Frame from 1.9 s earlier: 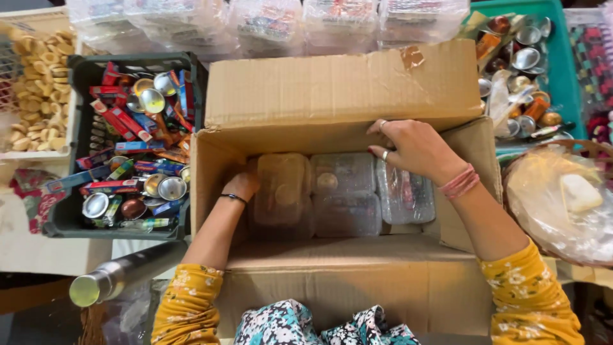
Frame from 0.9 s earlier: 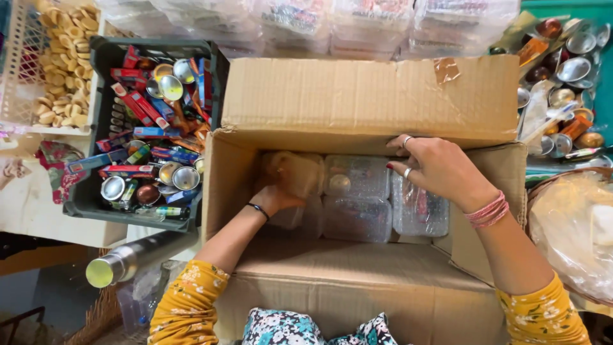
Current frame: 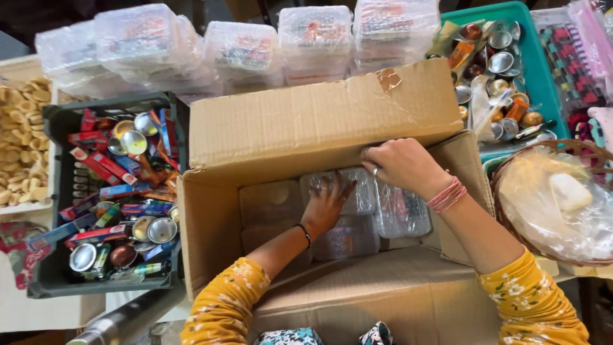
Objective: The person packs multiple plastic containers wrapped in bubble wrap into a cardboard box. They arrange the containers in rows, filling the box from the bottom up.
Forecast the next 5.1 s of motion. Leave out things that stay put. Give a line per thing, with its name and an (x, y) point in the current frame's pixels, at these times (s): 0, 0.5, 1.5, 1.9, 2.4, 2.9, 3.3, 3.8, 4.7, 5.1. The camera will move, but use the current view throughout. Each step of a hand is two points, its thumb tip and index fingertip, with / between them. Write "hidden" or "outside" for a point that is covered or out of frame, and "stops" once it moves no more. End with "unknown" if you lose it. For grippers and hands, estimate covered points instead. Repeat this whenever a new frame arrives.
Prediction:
bubble-wrapped plastic container: (338, 193) (334, 192) (328, 184) (329, 189) (331, 193) (332, 197) (334, 192) (333, 191) (332, 198) (332, 198)
bubble-wrapped plastic container: (139, 38) (139, 38) (169, 39) (310, 157) (289, 207) (262, 205) (265, 198) (268, 198) (263, 209) (263, 209)
left hand: (339, 211)/(355, 181) (286, 147)/(278, 141) (196, 85)/(149, 37) (327, 205)/(339, 173) (252, 230)/(251, 207) (270, 220)/(272, 188) (283, 219)/(295, 185) (289, 226)/(294, 185) (284, 216)/(276, 205) (170, 95)/(120, 29)
right hand: (366, 168)/(371, 162) (361, 207)/(351, 179) (365, 176)/(355, 150) (369, 180)/(351, 159) (350, 197)/(344, 169) (363, 200)/(361, 170) (363, 201)/(361, 171) (358, 199)/(359, 170) (371, 199)/(370, 171) (367, 202)/(365, 171)

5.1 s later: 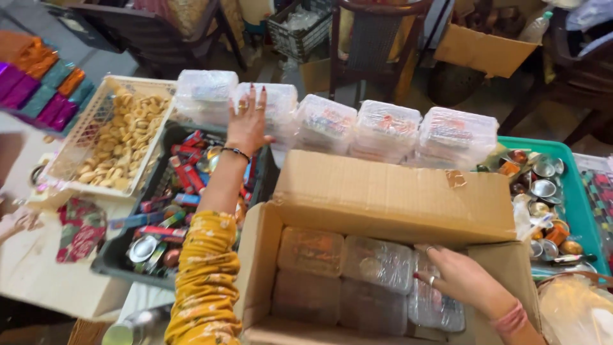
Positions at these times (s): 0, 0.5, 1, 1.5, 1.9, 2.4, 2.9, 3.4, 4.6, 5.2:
bubble-wrapped plastic container: (266, 103) (260, 104) (300, 175) (374, 301) (379, 313) (380, 312) (381, 313) (383, 315) (379, 311) (379, 311)
open cardboard box: (388, 278) (388, 278) (388, 278) (388, 278) (388, 278) (388, 278) (388, 278) (388, 278) (388, 278) (367, 287)
left hand: (271, 141)/(262, 89) (270, 120)/(277, 84) unknown
right hand: (420, 275)/(420, 246) (413, 292)/(409, 254) (416, 253)/(420, 220) (388, 304)/(381, 266) (407, 327)/(398, 290) (399, 309)/(401, 290) (399, 286)/(410, 271) (399, 294)/(400, 268) (405, 303)/(403, 269) (445, 145)/(455, 103)

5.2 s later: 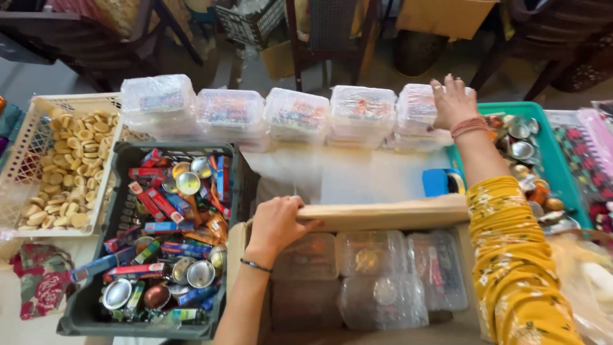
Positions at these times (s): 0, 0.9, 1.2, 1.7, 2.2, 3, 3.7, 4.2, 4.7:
bubble-wrapped plastic container: (433, 108) (352, 294) (301, 311) (305, 310) (309, 297) stops
bubble-wrapped plastic container: (157, 97) (157, 97) (157, 97) (157, 97) (157, 97) (157, 97) (272, 174) (397, 258) (417, 255)
open cardboard box: (364, 283) (385, 303) (383, 300) (376, 298) (381, 297) (360, 268) (341, 261) (376, 288) (382, 289)
left hand: (322, 223)/(299, 211) (327, 212)/(295, 208) (327, 212)/(297, 203) (329, 214)/(296, 208) (326, 211)/(295, 210) (329, 215)/(300, 215) (321, 228)/(310, 228) (320, 205)/(299, 197) (333, 206)/(309, 194)
right hand: (425, 126)/(432, 82) (384, 330)/(355, 255) (313, 339)/(301, 293) (307, 331)/(286, 291) (305, 310)/(295, 295) (251, 116)/(258, 78) unknown

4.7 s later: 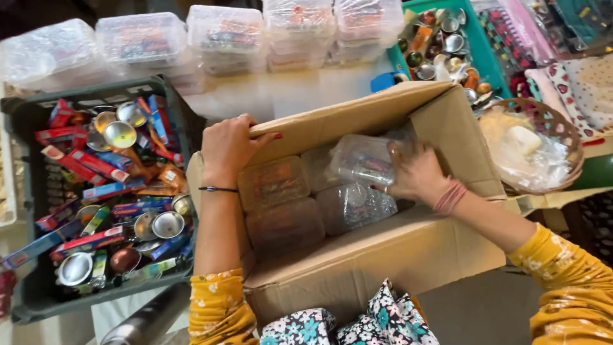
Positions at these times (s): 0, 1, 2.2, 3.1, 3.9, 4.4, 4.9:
bubble-wrapped plastic container: (369, 161) (395, 166) hidden (404, 164) stops
bubble-wrapped plastic container: (142, 40) (142, 40) (111, 7) (337, 163) stops
bubble-wrapped plastic container: hidden hidden (144, 51) (144, 51) (144, 51) (150, 51) (209, 18)
open cardboard box: (345, 201) (343, 196) (325, 172) (348, 196) (350, 187) (319, 164) (339, 193)
left hand: (279, 136)/(252, 132) (277, 138)/(251, 131) (278, 143)/(250, 138) (282, 134)/(254, 132) (289, 136)/(259, 137) (266, 137)/(265, 141) (275, 137)/(251, 136)
right hand: (378, 190)/(397, 147) (383, 193)/(395, 182) (152, 42)/outside (360, 185)/(345, 150) (217, 78)/(213, 57) (185, 75)/(155, 16) (305, 78)/outside

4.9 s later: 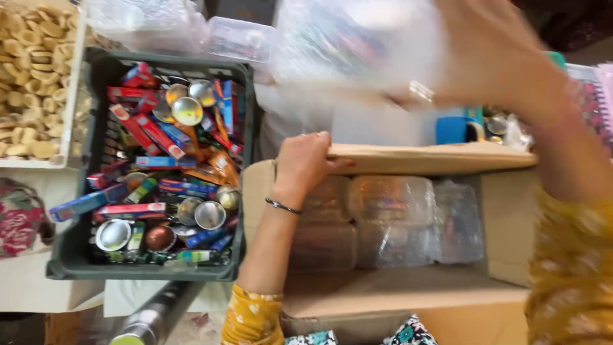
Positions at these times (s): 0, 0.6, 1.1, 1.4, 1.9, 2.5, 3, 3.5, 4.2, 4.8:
bubble-wrapped plastic container: (356, 46) (326, 197) (323, 198) (318, 212) stops
bubble-wrapped plastic container: (139, 11) (139, 11) (139, 11) (139, 11) (142, 5) (125, 3) outside outside (425, 217) (404, 255)
bubble-wrapped plastic container: hidden hidden hidden hidden hidden (162, 26) outside outside (420, 245) (394, 283)
open cardboard box: (397, 240) (399, 235) (404, 233) (401, 224) (403, 204) (400, 209) (401, 213) (410, 227) (415, 249) (415, 249)
left hand: (347, 161)/(322, 152) (353, 158)/(325, 143) (352, 158)/(324, 145) (307, 79)/(279, 73) (205, 34)/outside (173, 35)/outside (138, 1)/outside outside (366, 229)/(362, 183) (381, 256)/(336, 194)
right hand: (421, 127)/(435, 21) (352, 229)/(349, 194) (352, 220)/(351, 192) (387, 179)/(406, 133) (381, 184)/(402, 139) (387, 186)/(408, 151) (392, 186)/(410, 151) (391, 197)/(418, 149) (439, 264)/(448, 197) (414, 291)/(416, 227)

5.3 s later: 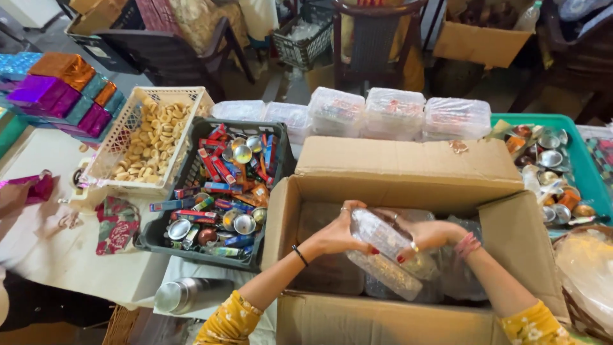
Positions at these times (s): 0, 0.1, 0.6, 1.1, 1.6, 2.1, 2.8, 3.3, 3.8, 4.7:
bubble-wrapped plastic container: (391, 237) (391, 236) (410, 219) (413, 215) (413, 214) (410, 209) (411, 209) (395, 248) stops
bubble-wrapped plastic container: (385, 271) (385, 272) (369, 258) (357, 262) (348, 257) (328, 257) (328, 264) (332, 260) stops
left hand: (372, 251)/(361, 204) (372, 250)/(361, 202) (364, 258)/(351, 199) (343, 286)/(376, 244) (346, 279)/(369, 225) (323, 278)/(350, 238) (338, 258)/(349, 235) (338, 227)/(340, 219) (345, 248)/(343, 214) (355, 240)/(348, 225)
right hand: (399, 263)/(377, 212) (402, 261)/(377, 214) (414, 246)/(411, 193) (417, 242)/(414, 191) (416, 244)/(417, 193) (415, 242)/(417, 192) (416, 243)/(419, 193) (403, 286)/(391, 225) (405, 287)/(396, 231) (389, 251)/(381, 218)

